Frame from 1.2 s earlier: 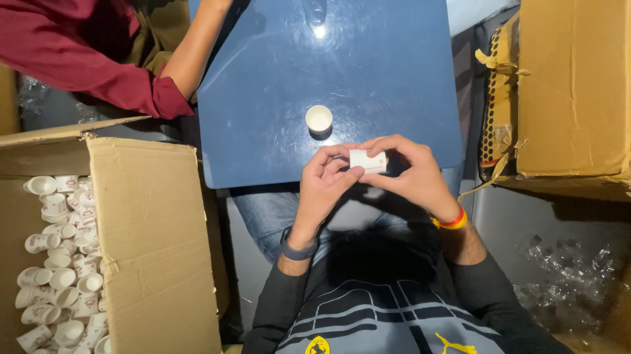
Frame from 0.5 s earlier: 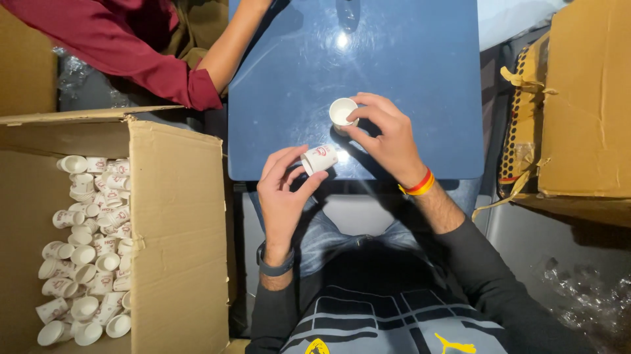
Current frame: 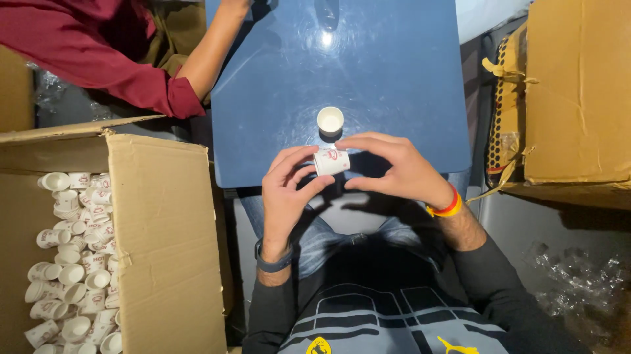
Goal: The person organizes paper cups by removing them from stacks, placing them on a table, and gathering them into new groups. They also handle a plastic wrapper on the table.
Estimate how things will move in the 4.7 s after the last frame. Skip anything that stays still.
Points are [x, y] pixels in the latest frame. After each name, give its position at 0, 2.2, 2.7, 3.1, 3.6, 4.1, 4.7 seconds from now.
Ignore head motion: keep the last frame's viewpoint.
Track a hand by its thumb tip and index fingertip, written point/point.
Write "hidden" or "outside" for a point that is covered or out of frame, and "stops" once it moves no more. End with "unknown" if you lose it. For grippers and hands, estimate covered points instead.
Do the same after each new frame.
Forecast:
white printed paper cup: [331, 161] [341, 117] stops
small stack of white paper cups: hidden hidden hidden hidden [381, 174] [353, 176] [331, 185]
small stack of white paper cups: hidden hidden hidden hidden [385, 144] [392, 153] [336, 179]
left hand: [330, 179]/[317, 148] [357, 127]/[329, 93] [357, 128]/[338, 103] [316, 138]/[307, 132] [389, 193]/[384, 158] [353, 178]/[359, 162] [339, 190]/[341, 164]

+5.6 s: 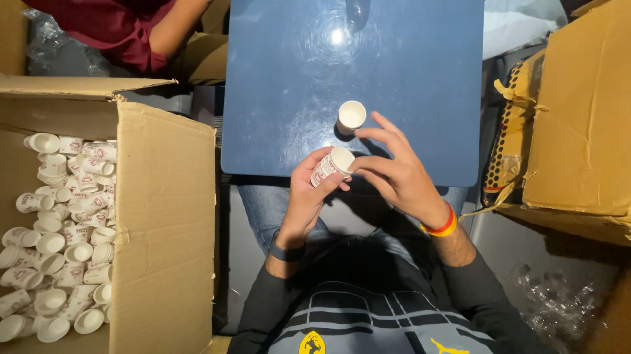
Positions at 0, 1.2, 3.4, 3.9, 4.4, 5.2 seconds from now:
left hand: [339, 175]/[337, 149] [334, 172]/[339, 149] [376, 129]/[363, 97] [370, 125]/[357, 96] [332, 158]/[335, 146] [353, 197]/[357, 179]
right hand: [358, 176]/[353, 167] [370, 127]/[370, 111] unknown

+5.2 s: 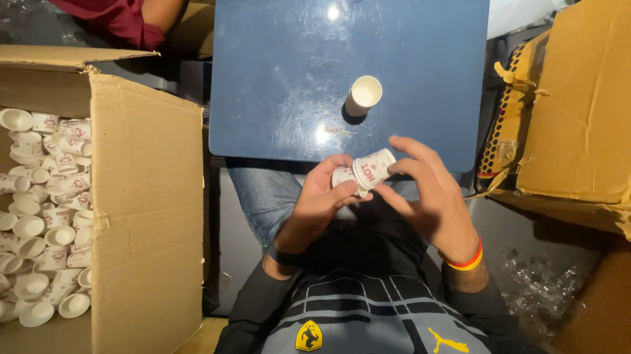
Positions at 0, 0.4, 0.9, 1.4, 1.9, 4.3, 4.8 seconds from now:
small stack of white paper cups: [345, 181] [339, 167] [331, 182] [335, 170] [337, 172] hidden hidden
nested white printed paper cups: [374, 168] [392, 177] [353, 176] [382, 96] hidden hidden hidden
bunch of white paper cups: hidden hidden hidden hidden hidden outside [389, 176]
left hand: [352, 182]/[356, 163] [331, 165]/[347, 152] [347, 188]/[350, 159] [336, 176]/[339, 152] [338, 173]/[346, 148] [377, 172]/[375, 164] [377, 194]/[376, 162]
right hand: [379, 187]/[390, 162] [381, 193]/[387, 175] [363, 199]/[358, 187] [385, 118]/[388, 105] [373, 170]/[367, 161] [612, 199]/outside [401, 198]/[398, 157]

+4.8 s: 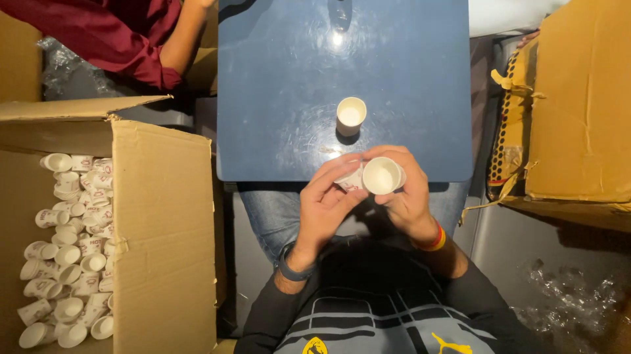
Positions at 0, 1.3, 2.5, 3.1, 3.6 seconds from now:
bunch of white paper cups: [373, 176] [357, 96] hidden hidden hidden
clear plastic wrapper: [572, 300] [572, 300] [572, 300] [608, 293] [603, 204]
left hand: [364, 193]/[361, 163] [352, 123]/[333, 91] [368, 123]/[360, 101] [381, 118]/[371, 93] [345, 155]/[327, 143]
right hand: [381, 194]/[380, 157] [342, 111]/[360, 91] unknown

